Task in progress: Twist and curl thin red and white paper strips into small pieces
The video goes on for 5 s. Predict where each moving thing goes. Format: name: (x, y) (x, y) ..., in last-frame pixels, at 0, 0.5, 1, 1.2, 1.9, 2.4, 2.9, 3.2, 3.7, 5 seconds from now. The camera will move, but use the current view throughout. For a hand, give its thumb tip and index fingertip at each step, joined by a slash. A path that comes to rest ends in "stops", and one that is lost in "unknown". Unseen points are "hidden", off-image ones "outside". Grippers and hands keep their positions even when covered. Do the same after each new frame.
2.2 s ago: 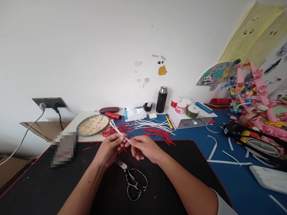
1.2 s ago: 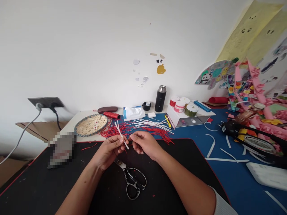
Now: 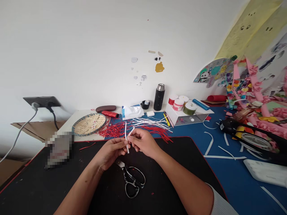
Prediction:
thin white paper strips: (127, 140) (126, 139) (126, 139) (126, 138) (123, 136) (122, 136) stops
left hand: (130, 142)/(129, 144) (130, 140)/(128, 142) (130, 139)/(128, 142) (128, 138)/(127, 141) (125, 137)/(124, 137) (124, 136)/(122, 136) (124, 136)/(124, 137) (127, 135)/(126, 142) (125, 135)/(124, 139) (122, 133)/(121, 137)
right hand: (127, 137)/(129, 138) (128, 133)/(127, 139) (126, 138)/(129, 138) (126, 139)/(129, 138) (124, 138)/(127, 142) (124, 139)/(125, 144) (124, 140)/(127, 144) (127, 140)/(129, 144) (125, 141)/(128, 144) (124, 137)/(126, 142)

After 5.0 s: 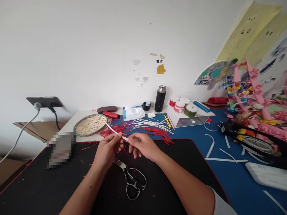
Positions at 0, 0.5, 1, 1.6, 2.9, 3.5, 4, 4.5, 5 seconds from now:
thin white paper strips: (122, 137) (123, 136) (123, 136) (123, 137) (124, 136) (124, 136) (124, 136) (123, 138) (130, 144)
left hand: (124, 134)/(123, 138) (127, 135)/(126, 142) (128, 135)/(126, 142) (128, 135)/(126, 142) (127, 136)/(126, 141) (127, 137)/(126, 141) (126, 138)/(126, 141) (125, 139)/(126, 141) (133, 145)/(133, 148)
right hand: (126, 138)/(127, 143) (126, 142)/(127, 147) (127, 142)/(127, 148) (127, 140)/(126, 146) (125, 140)/(126, 148) (124, 141)/(126, 149) (124, 143)/(125, 152) (129, 135)/(130, 140) (128, 137)/(130, 139)

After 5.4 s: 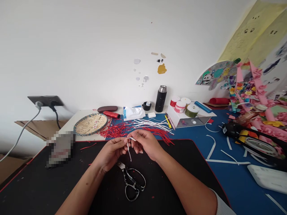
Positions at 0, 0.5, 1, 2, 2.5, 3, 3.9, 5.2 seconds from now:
left hand: (130, 140)/(130, 143) (130, 137)/(129, 140) (130, 138)/(129, 138) (129, 140)/(132, 142) (128, 141)/(133, 142) (128, 141)/(132, 142) (128, 136)/(128, 137) (125, 138)/(127, 138)
right hand: (132, 132)/(129, 138) (130, 134)/(130, 137) (129, 134)/(130, 138) (127, 138)/(130, 142) (127, 138)/(131, 142) (127, 138)/(131, 142) (127, 138)/(129, 142) (125, 142)/(127, 149)

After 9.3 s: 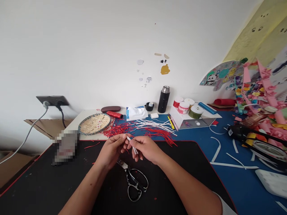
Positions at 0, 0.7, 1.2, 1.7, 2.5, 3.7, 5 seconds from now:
thin white paper strips: (132, 144) (131, 145) (130, 141) (130, 140) (126, 138) (128, 138) (128, 139)
left hand: (128, 135)/(129, 138) (128, 137)/(128, 141) (130, 137)/(129, 140) (129, 136)/(129, 137) (122, 133)/(121, 132) (126, 134)/(126, 133) (129, 135)/(127, 139)

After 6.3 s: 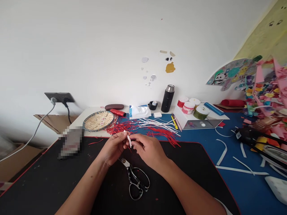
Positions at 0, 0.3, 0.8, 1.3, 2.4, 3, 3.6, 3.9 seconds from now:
left hand: (128, 133)/(130, 135) (130, 135)/(130, 139) (131, 135)/(130, 140) (132, 137)/(131, 142) (132, 139)/(132, 142) (133, 137)/(132, 142) (134, 138)/(135, 138) (135, 139)/(137, 134)
right hand: (133, 142)/(128, 138) (133, 143)/(128, 141) (133, 142)/(128, 142) (132, 143)/(127, 143) (131, 143)/(128, 142) (132, 138)/(134, 140) (132, 138)/(134, 142) (131, 139)/(135, 143)

